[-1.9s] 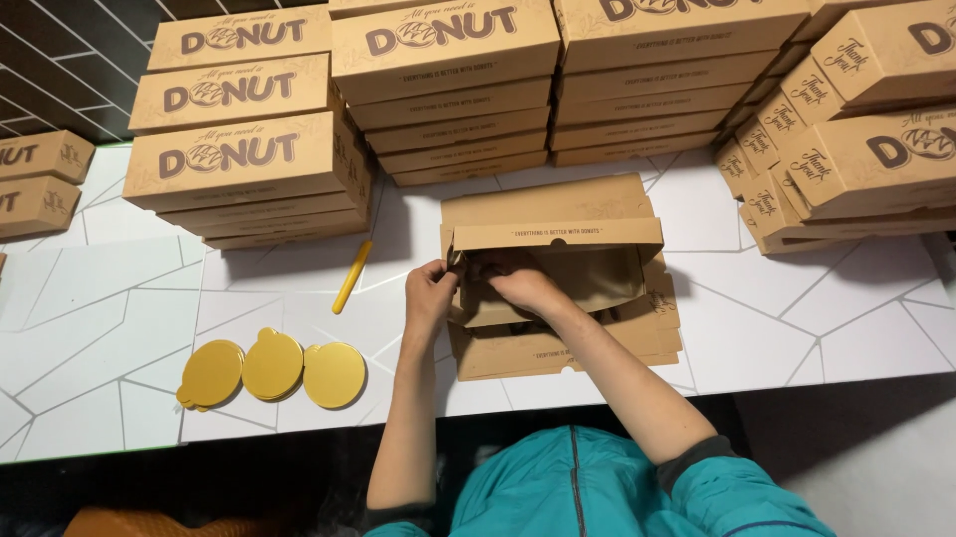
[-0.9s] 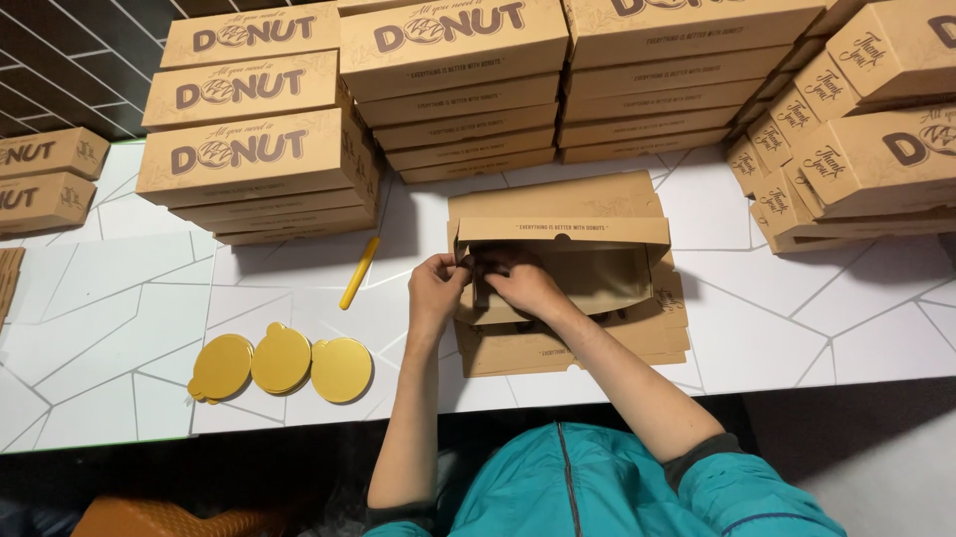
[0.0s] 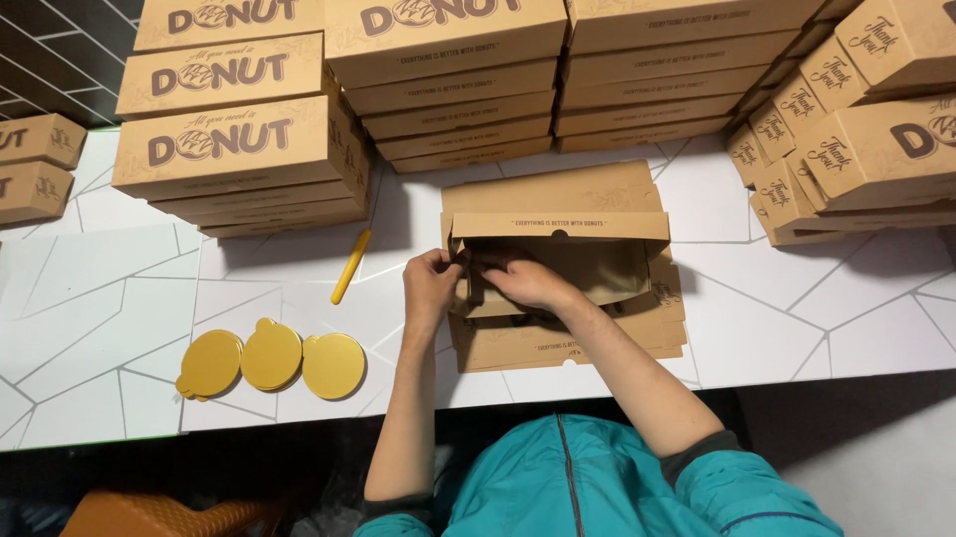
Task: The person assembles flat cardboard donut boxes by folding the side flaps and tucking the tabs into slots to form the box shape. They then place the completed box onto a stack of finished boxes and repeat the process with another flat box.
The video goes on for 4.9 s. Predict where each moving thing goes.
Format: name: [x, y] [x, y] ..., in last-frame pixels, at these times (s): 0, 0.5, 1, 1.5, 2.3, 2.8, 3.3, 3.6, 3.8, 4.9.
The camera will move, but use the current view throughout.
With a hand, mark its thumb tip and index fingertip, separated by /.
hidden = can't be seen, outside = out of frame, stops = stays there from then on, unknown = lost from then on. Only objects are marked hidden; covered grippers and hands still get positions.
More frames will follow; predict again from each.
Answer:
folded cardboard donut box: [559, 261] [558, 262] [559, 262] [551, 272] [549, 257] [556, 248] [558, 243] [559, 242] [562, 241] [561, 249]
left hand: [465, 269]/[470, 266] [458, 268]/[463, 264] [459, 275]/[457, 281] [446, 272]/[448, 279] [443, 266]/[446, 271] [449, 267]/[450, 276] [453, 270]/[456, 279] [463, 273]/[466, 283] stops
right hand: [475, 273]/[497, 281] [475, 279]/[496, 289] [468, 296]/[483, 276] [458, 329]/[460, 311] [465, 314]/[470, 311] [465, 292]/[482, 297] [480, 284]/[493, 294] [469, 291]/[497, 290] [468, 296]/[497, 298] [473, 295]/[499, 298]

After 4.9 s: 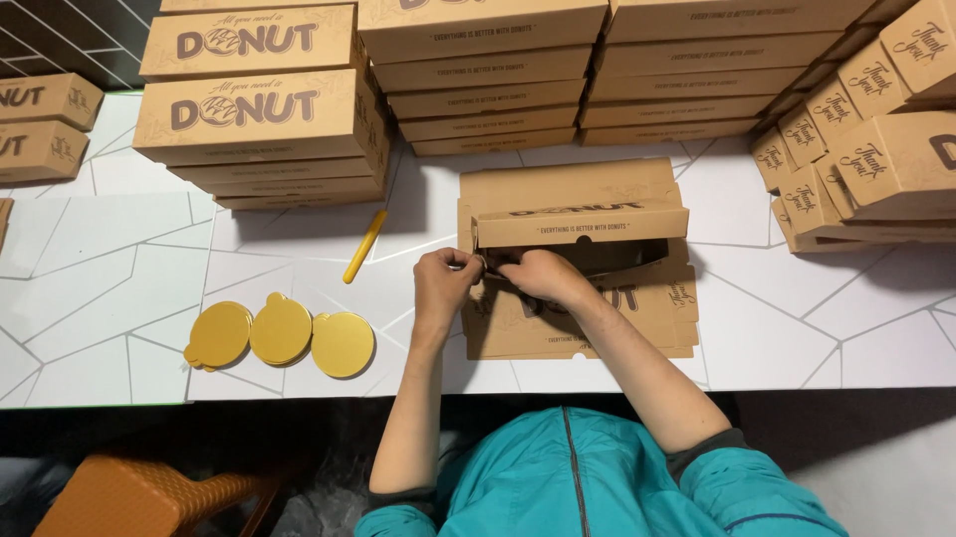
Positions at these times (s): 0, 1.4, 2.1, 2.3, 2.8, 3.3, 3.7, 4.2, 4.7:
right hand: [491, 279]/[514, 284] [493, 271]/[514, 270] [494, 270]/[508, 266] [492, 285]/[510, 282] [487, 292]/[508, 285] [505, 273]/[506, 270] [497, 263]/[497, 269] [498, 238]/[494, 251] [487, 238]/[490, 241]

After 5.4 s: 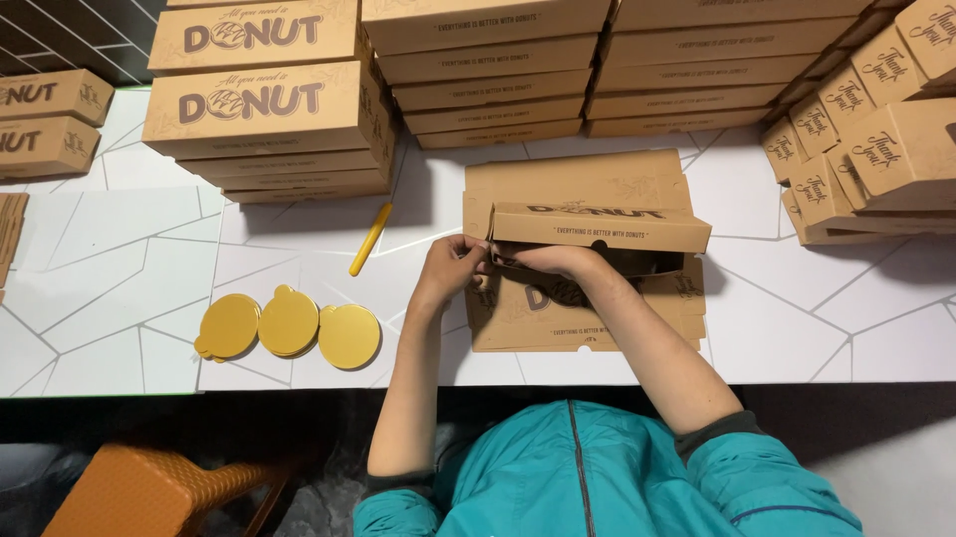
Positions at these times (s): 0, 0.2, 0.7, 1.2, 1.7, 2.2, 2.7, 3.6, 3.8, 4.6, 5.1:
right hand: [486, 240]/[501, 235] [489, 249]/[503, 243] [500, 251]/[503, 251] [513, 256]/[513, 255] [564, 283]/[556, 279] [571, 290]/[560, 285] [515, 252]/[506, 249] [501, 275]/[501, 273] [502, 276]/[500, 271] [566, 293]/[552, 280] [575, 308]/[555, 294]

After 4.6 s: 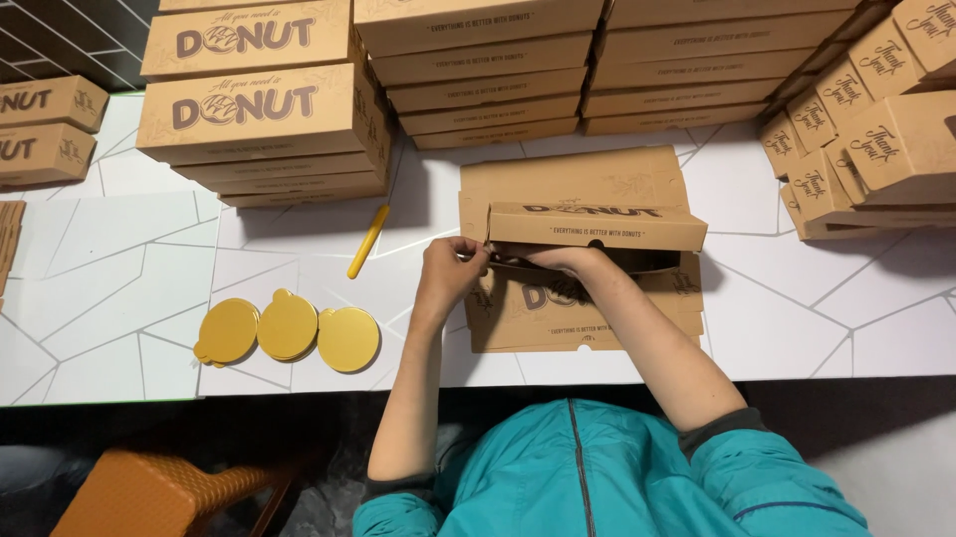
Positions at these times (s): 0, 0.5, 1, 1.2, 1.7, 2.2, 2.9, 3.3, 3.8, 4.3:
right hand: [566, 293]/[552, 281] [575, 308]/[556, 295] [530, 270]/[508, 259] [529, 267]/[506, 257] [532, 259]/[521, 252] [494, 250]/[507, 241] [491, 257]/[496, 245] [499, 251]/[503, 257] [491, 248]/[497, 248] [486, 246]/[496, 242]

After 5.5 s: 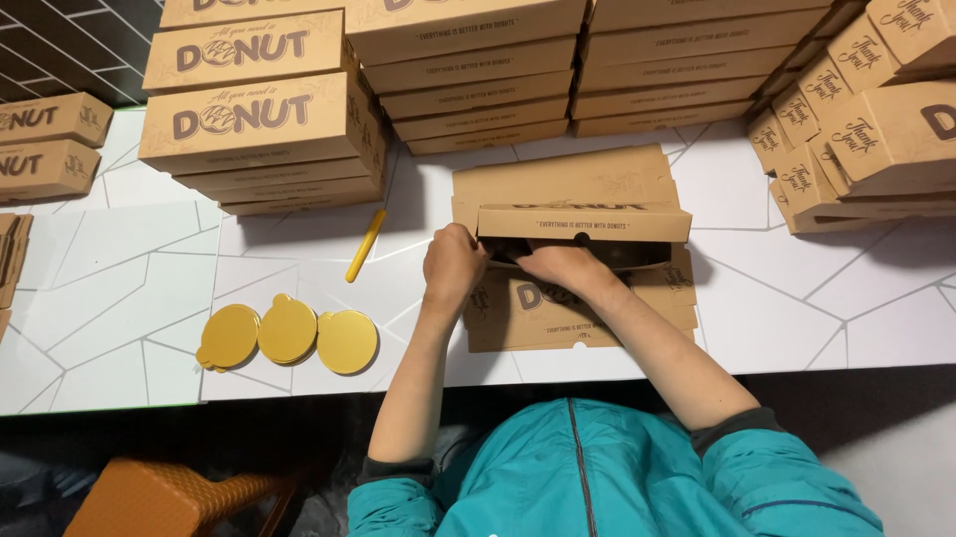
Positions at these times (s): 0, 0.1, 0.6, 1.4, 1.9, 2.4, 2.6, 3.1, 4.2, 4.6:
folded cardboard donut box: [583, 236] [582, 235] [590, 233] [596, 211] [596, 213] [597, 212] [598, 210] [594, 207] [601, 209] [610, 196]
left hand: [475, 251]/[474, 258] [475, 249]/[473, 255] [481, 235]/[479, 197] [473, 231]/[485, 193] [476, 252]/[489, 205] [495, 270]/[502, 225] [495, 269]/[505, 227] [530, 274]/[506, 233] [556, 257]/[556, 219] [499, 255]/[483, 228]
right hand: [494, 261]/[518, 254] [512, 264]/[535, 266] [651, 274]/[695, 260] [692, 229]/[681, 189] [688, 267]/[667, 200] [661, 275]/[667, 209] [660, 267]/[666, 210] [647, 261]/[650, 221] [580, 260]/[579, 219] [638, 240]/[669, 203]

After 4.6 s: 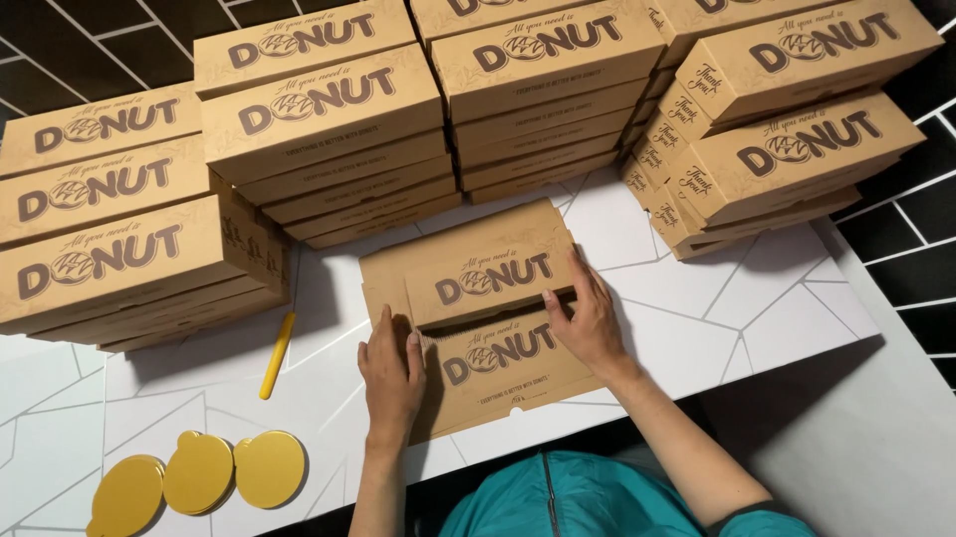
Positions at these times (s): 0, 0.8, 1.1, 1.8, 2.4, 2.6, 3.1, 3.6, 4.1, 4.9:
folded cardboard donut box: [491, 279] [510, 297] [656, 269] [845, 125] [890, 122] [873, 124] [771, 158] stops
flat donut box blank: [493, 343] [493, 343] [493, 343] [493, 343] [493, 343] [493, 343] [482, 321] [485, 335] [482, 337] [484, 360]
left hand: [415, 336]/[395, 311] [396, 344]/[409, 340] [353, 356]/[355, 343] [364, 356]/[358, 342] [384, 362]/[370, 343] [414, 374]/[387, 334] [438, 393]/[413, 346] [460, 425]/[446, 392] [480, 442]/[461, 393] [455, 454]/[462, 426]
right hand: [542, 297]/[563, 256] [571, 285]/[595, 246] [754, 244]/[784, 197] outside [729, 184]/[750, 149] [727, 183]/[751, 153] [560, 407]/[543, 321] [565, 418]/[554, 366] [564, 438]/[549, 376] [607, 401]/[583, 388]

